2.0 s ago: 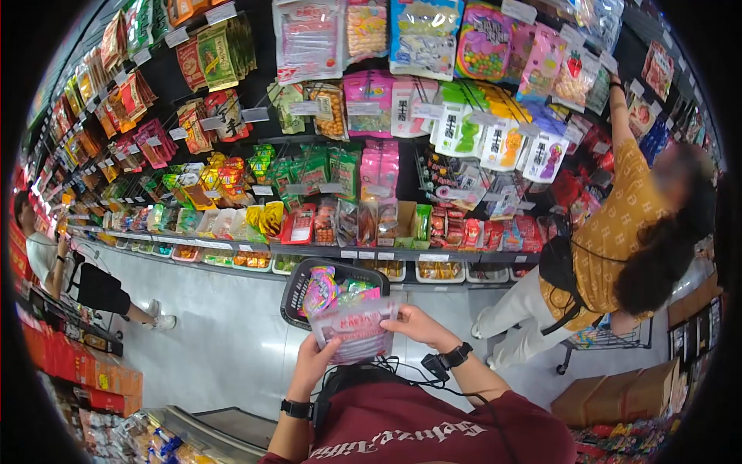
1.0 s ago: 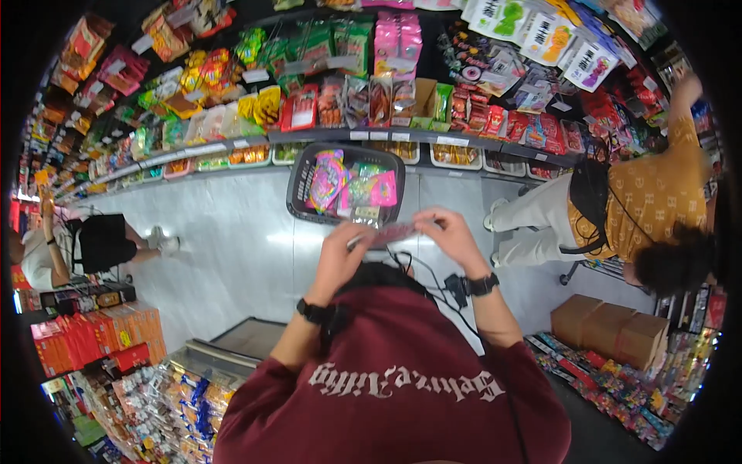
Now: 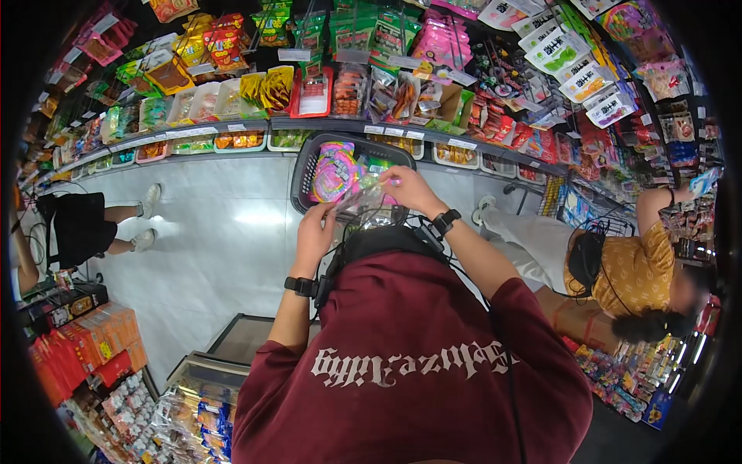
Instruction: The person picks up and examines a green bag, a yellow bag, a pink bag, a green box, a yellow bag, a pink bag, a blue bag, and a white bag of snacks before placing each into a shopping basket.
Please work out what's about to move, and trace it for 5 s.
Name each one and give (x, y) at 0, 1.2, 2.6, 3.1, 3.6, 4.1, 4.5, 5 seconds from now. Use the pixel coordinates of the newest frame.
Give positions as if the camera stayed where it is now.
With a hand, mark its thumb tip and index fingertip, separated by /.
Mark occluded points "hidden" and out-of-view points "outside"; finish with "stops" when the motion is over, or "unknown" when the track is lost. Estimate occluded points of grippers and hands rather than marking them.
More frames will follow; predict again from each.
pink and white candy stick bag: (362, 198) (321, 176) stops
blue and white milk tablet bag: outside outside outside outside outside (648, 39) (571, 132) (522, 240)
left hand: (333, 214)/(333, 205) (386, 247)/(381, 240) (471, 151)/(466, 138) outside outside (646, 46)/(639, 39) (532, 158)/(528, 147) (501, 230)/(497, 224)
right hand: (384, 187)/(384, 181) (473, 216)/(468, 209) (568, 126)/(566, 120) (614, 37)/(616, 28) (616, 30)/(611, 19) (650, 89)/(646, 68) (582, 156)/(578, 134) (527, 245)/(522, 234)

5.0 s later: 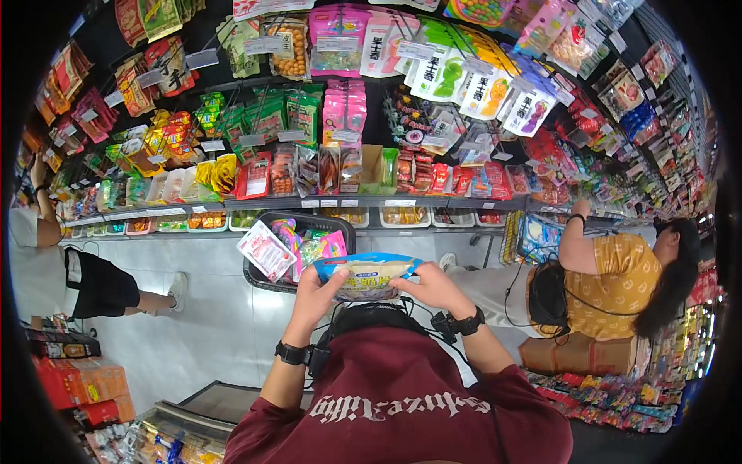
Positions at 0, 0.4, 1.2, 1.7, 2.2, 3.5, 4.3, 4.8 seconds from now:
blue and white milk tablet bag: (369, 276) (404, 320) (373, 348) (320, 346) (279, 344) (286, 270) (278, 268) (278, 268)
left hand: (345, 270)/(346, 265) (400, 335)/(395, 330) (375, 381)/(376, 373) (275, 392)/(273, 387) (217, 392)/(214, 387) (253, 265)/(253, 264) (221, 289)/(225, 290) (224, 343)/(226, 344)
right hand: (394, 283)/(392, 274) (444, 326)/(441, 318) (413, 350)/(412, 344) (328, 368)/(325, 363) (259, 375)/(254, 370) (300, 251)/(300, 246) (353, 240)/(352, 237) (389, 350)/(387, 356)

